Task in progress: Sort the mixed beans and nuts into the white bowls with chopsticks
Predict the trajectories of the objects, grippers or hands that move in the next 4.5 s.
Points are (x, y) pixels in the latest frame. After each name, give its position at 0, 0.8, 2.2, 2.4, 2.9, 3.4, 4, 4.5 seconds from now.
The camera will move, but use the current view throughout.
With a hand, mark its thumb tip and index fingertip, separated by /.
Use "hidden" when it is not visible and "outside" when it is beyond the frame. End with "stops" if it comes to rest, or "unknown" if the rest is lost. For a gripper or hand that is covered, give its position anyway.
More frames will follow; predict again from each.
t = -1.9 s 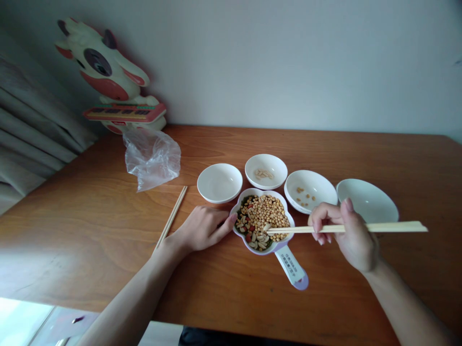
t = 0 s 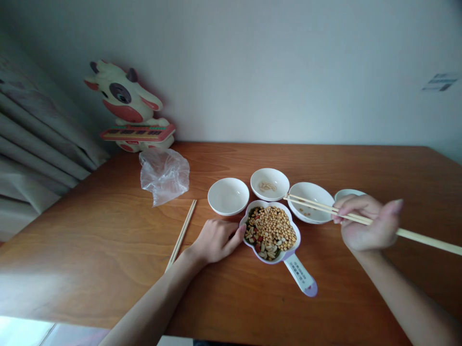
pair of wooden chopsticks: (370, 222) (347, 226) (332, 238) (324, 237) (321, 233) (314, 236) (322, 237) (332, 246)
right hand: (399, 200)/(341, 216) (364, 206)/(322, 226) (336, 212)/(313, 247) (331, 208)/(307, 243) (325, 204)/(304, 239) (310, 209)/(300, 241) (326, 208)/(308, 243) (317, 230)/(307, 256)

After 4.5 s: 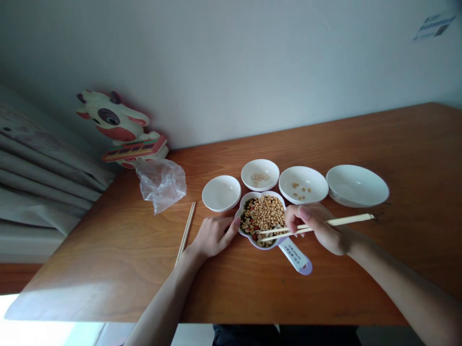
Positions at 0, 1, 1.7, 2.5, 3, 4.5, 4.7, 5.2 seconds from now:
pair of wooden chopsticks: (316, 226) (306, 225) (304, 223) (336, 210) (331, 208) (305, 232) (306, 231) (327, 215)
red goji berry: (255, 237) (255, 237) (254, 237) (265, 185) (258, 177) stops
red goji berry: hidden hidden hidden hidden hidden (249, 230) (249, 230) (256, 202)
right hand: (299, 213)/(296, 239) (305, 199)/(291, 233) (299, 200)/(288, 233) (353, 190)/(309, 205) (340, 188)/(303, 203) (298, 217)/(284, 239) (302, 214)/(286, 238) (340, 192)/(302, 215)

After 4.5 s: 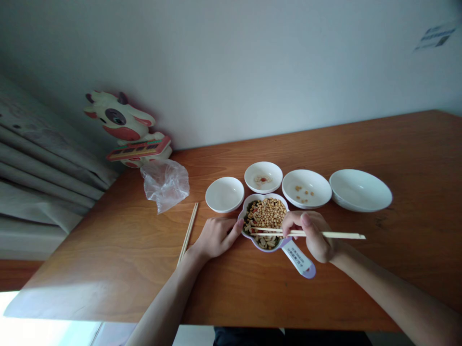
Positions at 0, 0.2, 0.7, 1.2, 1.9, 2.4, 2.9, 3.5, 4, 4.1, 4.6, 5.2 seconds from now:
pair of wooden chopsticks: (309, 234) (310, 233) (331, 216) (331, 207) (338, 210) (322, 220) (319, 223) (318, 222) (330, 218) (329, 219) (346, 200) (349, 202)
red goji berry: (253, 231) (253, 231) (260, 203) (270, 183) (266, 182) stops
right hand: (303, 219)/(288, 240) (307, 215)/(289, 239) (345, 194)/(306, 216) (343, 190)/(307, 202) (344, 189)/(309, 206) (324, 204)/(297, 219) (314, 211)/(295, 222) (309, 209)/(296, 221) (331, 201)/(302, 217) (331, 202)/(303, 218) (340, 177)/(323, 209) (337, 181)/(321, 210)

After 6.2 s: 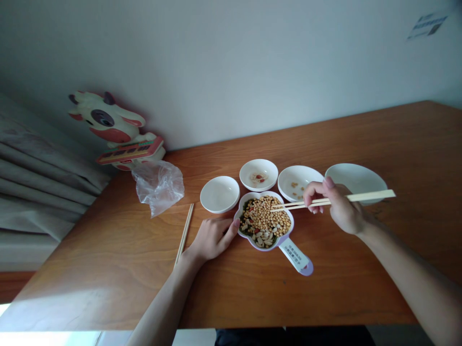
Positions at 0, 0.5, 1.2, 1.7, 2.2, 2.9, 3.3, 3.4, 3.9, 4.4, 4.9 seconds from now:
pair of wooden chopsticks: (333, 201) (334, 202) (333, 201) (338, 200) (334, 202) (336, 202) (334, 202) (335, 202) (333, 203) (351, 200) (377, 193)
right hand: (326, 179)/(310, 209) (329, 178)/(309, 209) (329, 178)/(309, 210) (339, 175)/(313, 208) (332, 178)/(310, 210) (336, 178)/(311, 209) (330, 179)/(310, 210) (331, 179)/(310, 210) (327, 179)/(309, 210) (357, 173)/(320, 205) (418, 162)/(344, 188)

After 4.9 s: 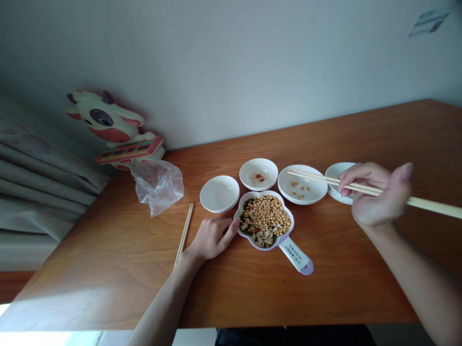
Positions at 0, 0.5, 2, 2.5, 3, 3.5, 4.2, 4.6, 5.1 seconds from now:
pair of wooden chopsticks: (377, 192) (359, 200) (329, 207) (330, 207) (333, 206) (335, 207) (373, 201) (365, 208) (332, 210)
right hand: (419, 161)/(344, 187) (373, 173)/(324, 201) (324, 187)/(303, 213) (323, 187)/(304, 213) (327, 186)/(307, 212) (332, 186)/(309, 213) (411, 178)/(338, 195) (378, 182)/(325, 205) (329, 193)/(304, 213)

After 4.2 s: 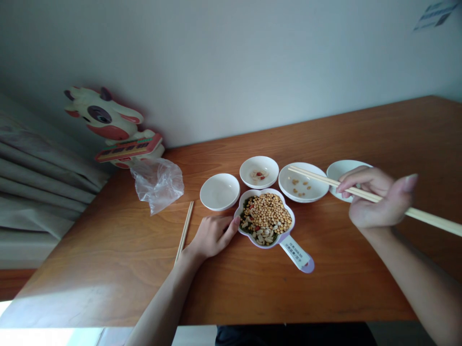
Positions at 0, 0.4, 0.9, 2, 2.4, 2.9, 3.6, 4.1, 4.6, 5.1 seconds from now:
pair of wooden chopsticks: (377, 199) (368, 205) (334, 208) (359, 206) (371, 202) (322, 219) (313, 224) (312, 225) (331, 203) (327, 203)
right hand: (417, 175)/(340, 192) (383, 179)/(327, 202) (331, 190)/(305, 211) (364, 184)/(319, 205) (389, 178)/(331, 193) (311, 204)/(295, 215) (298, 209)/(292, 220) (298, 211)/(291, 220) (338, 185)/(305, 201) (332, 186)/(302, 198)

